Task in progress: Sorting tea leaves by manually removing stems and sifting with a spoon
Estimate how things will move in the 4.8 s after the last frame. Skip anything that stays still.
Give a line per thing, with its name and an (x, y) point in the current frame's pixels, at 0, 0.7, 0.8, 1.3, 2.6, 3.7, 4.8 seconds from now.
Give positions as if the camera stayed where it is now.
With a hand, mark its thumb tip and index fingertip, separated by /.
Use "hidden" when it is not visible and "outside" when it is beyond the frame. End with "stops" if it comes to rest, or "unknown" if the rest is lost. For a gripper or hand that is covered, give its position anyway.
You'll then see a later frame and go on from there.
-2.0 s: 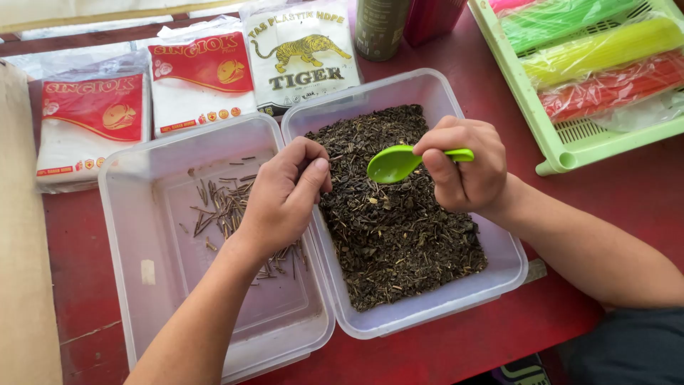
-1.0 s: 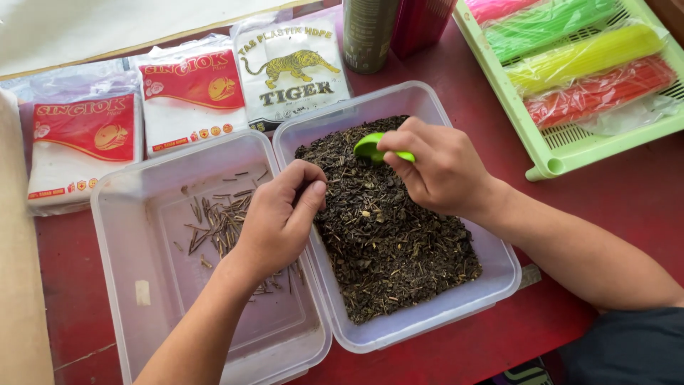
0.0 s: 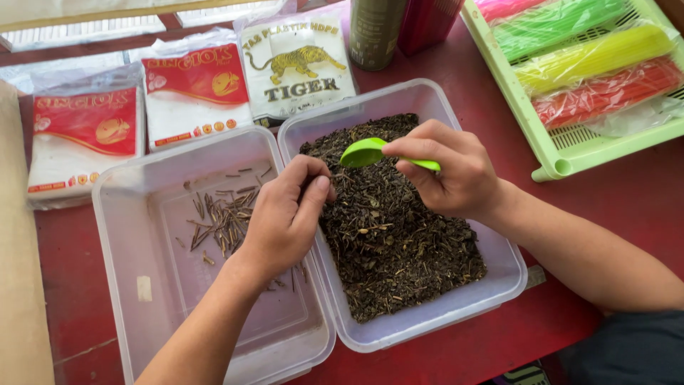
green plastic spoon: (379, 153) (379, 157) (380, 158) (382, 155) (386, 156) (387, 155) (394, 148)
left hand: (322, 177)/(330, 179) (334, 184)/(340, 180) (336, 185)/(342, 181) (336, 184)/(341, 182) (342, 187)/(346, 186) (340, 187)/(346, 186) (331, 179)/(340, 182)
right hand: (402, 163)/(382, 149) (394, 146)/(386, 148) (396, 144)/(386, 148) (400, 139)/(393, 144) (406, 136)/(397, 142) (400, 132)/(392, 140) (416, 122)/(405, 131)

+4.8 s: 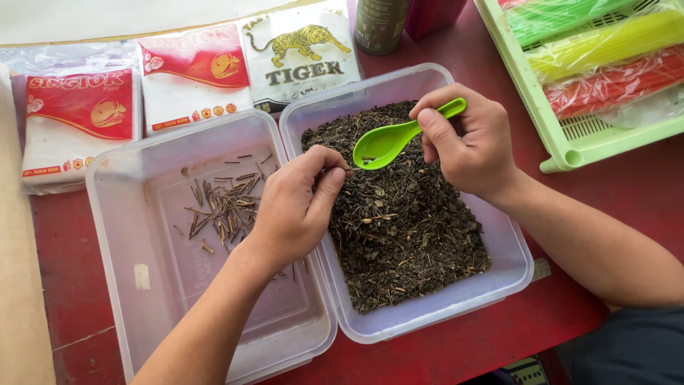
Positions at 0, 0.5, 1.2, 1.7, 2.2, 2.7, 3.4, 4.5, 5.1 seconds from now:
thin tea stem: hidden hidden hidden hidden hidden (347, 164) (343, 161) (301, 182) hidden
left hand: (336, 167)/(344, 171) (356, 181)/(358, 184) (362, 189)/(361, 191) (352, 178)/(358, 180) (344, 171)/(342, 169) (342, 168)/(341, 168) (329, 153)/(339, 185) (286, 188)/(270, 200) (275, 204)/(254, 220)
right hand: (425, 108)/(413, 118) (419, 112)/(408, 121) (413, 123)/(404, 133) (417, 115)/(407, 124) (430, 104)/(416, 115) (430, 102)/(417, 114) (432, 102)/(419, 114) (442, 101)/(433, 114) (438, 106)/(430, 117)

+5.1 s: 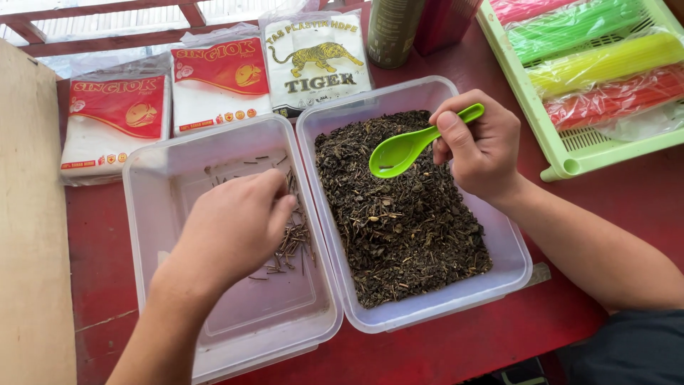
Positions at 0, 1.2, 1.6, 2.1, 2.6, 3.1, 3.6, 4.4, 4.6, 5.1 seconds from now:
green plastic spoon: (417, 142) (399, 150) (407, 139) (410, 137) (411, 139) (411, 139) (410, 139) (411, 138) (412, 137) (415, 110)
left hand: (290, 199)/(271, 213) (360, 177)/(348, 181) (343, 171)/(352, 176) (347, 179)/(352, 175) (350, 171)/(345, 179) (341, 169)/(351, 172) (344, 175)/(351, 176) (336, 163)/(343, 181) (335, 164)/(344, 183) (340, 183)/(340, 185)
right hand: (442, 112)/(435, 123) (425, 128)/(417, 135) (437, 116)/(426, 123) (439, 114)/(427, 123) (442, 116)/(431, 124) (442, 116)/(431, 123) (440, 116)/(430, 124) (443, 115)/(430, 124) (443, 115)/(431, 122) (451, 97)/(429, 97)

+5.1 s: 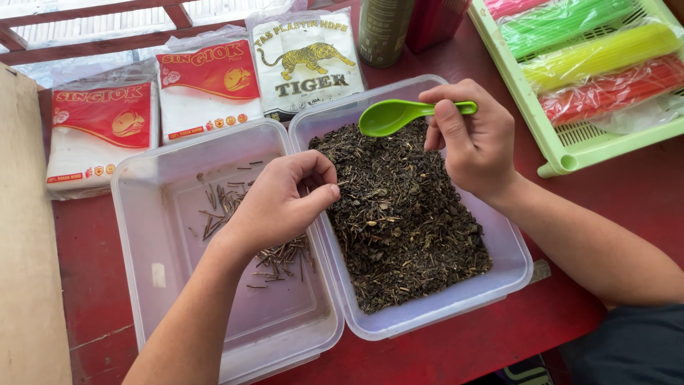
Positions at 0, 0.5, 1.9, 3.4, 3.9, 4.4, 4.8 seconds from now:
green plastic spoon: (408, 112) (401, 124) (397, 159) (390, 162) (398, 154) (402, 150) (406, 148)
thin tea stem: (337, 177) (339, 184) (333, 190) (332, 192) (333, 188) (342, 188) (321, 223)
left hand: (335, 190)/(335, 192) (331, 185)/(335, 195) (325, 186)/(330, 199) (322, 187)/(328, 201) (325, 187)/(332, 200) (333, 186)/(338, 195) (311, 220)/(306, 230)
right hand: (444, 99)/(422, 100) (417, 114)/(409, 116) (420, 163)/(409, 157) (407, 143)/(400, 151) (423, 116)/(410, 130) (432, 111)/(418, 126) (434, 110)/(420, 126)

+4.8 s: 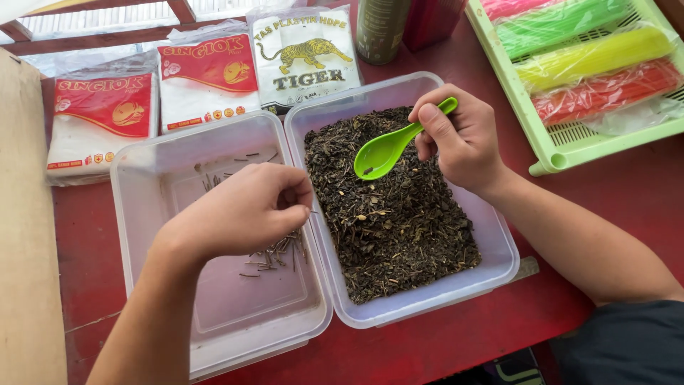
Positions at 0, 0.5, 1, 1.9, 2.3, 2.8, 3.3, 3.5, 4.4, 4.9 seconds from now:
green plastic spoon: (399, 142) (397, 144) (394, 147) (392, 150) (392, 147) (394, 145) (390, 142) (389, 143) (403, 130) (408, 121)
left hand: (303, 209)/(298, 219) (290, 196)/(284, 209) (365, 171)/(340, 177) (355, 178)/(343, 188) (347, 181)/(345, 184) (340, 182)/(345, 182) (337, 176)/(346, 184) (335, 174)/(344, 185) (336, 187)/(341, 183) (334, 187)/(339, 186)
right hand: (426, 104)/(413, 120) (423, 105)/(410, 121) (421, 108)/(408, 123) (419, 119)/(406, 131) (420, 115)/(407, 129) (428, 117)/(413, 130) (419, 134)/(407, 136) (421, 135)/(409, 137) (440, 118)/(422, 122) (450, 106)/(429, 112)

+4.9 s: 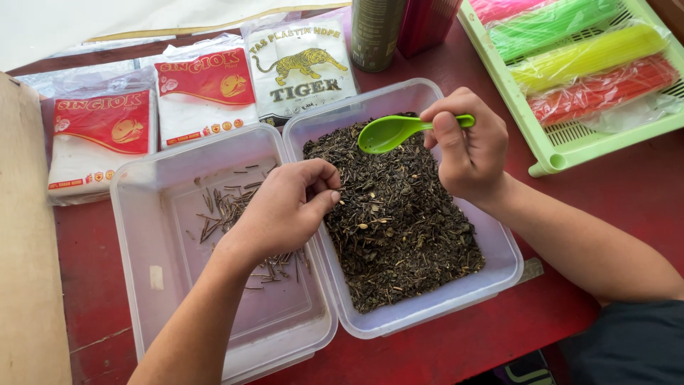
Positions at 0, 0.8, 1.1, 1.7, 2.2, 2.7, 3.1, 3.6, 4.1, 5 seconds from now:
green plastic spoon: (405, 128) (365, 162) (363, 172) (375, 161) (384, 157) (386, 159) (386, 155) (382, 155) (383, 158) (400, 134)
left hand: (334, 197)/(338, 195) (323, 188)/(322, 214) (323, 188)/(322, 214) (335, 194)/(333, 206) (338, 202)/(338, 204) (338, 196)/(340, 190) (336, 193)/(342, 189) (346, 190)/(353, 189) (350, 199)/(356, 199) (331, 171)/(336, 191)
right hand: (445, 113)/(425, 119) (399, 153)/(384, 153) (392, 162)/(375, 163) (403, 130)/(388, 140) (416, 147)/(404, 149) (414, 140)/(403, 148) (418, 136)/(402, 144) (412, 138)/(399, 145) (414, 132)/(400, 141) (447, 113)/(420, 119)

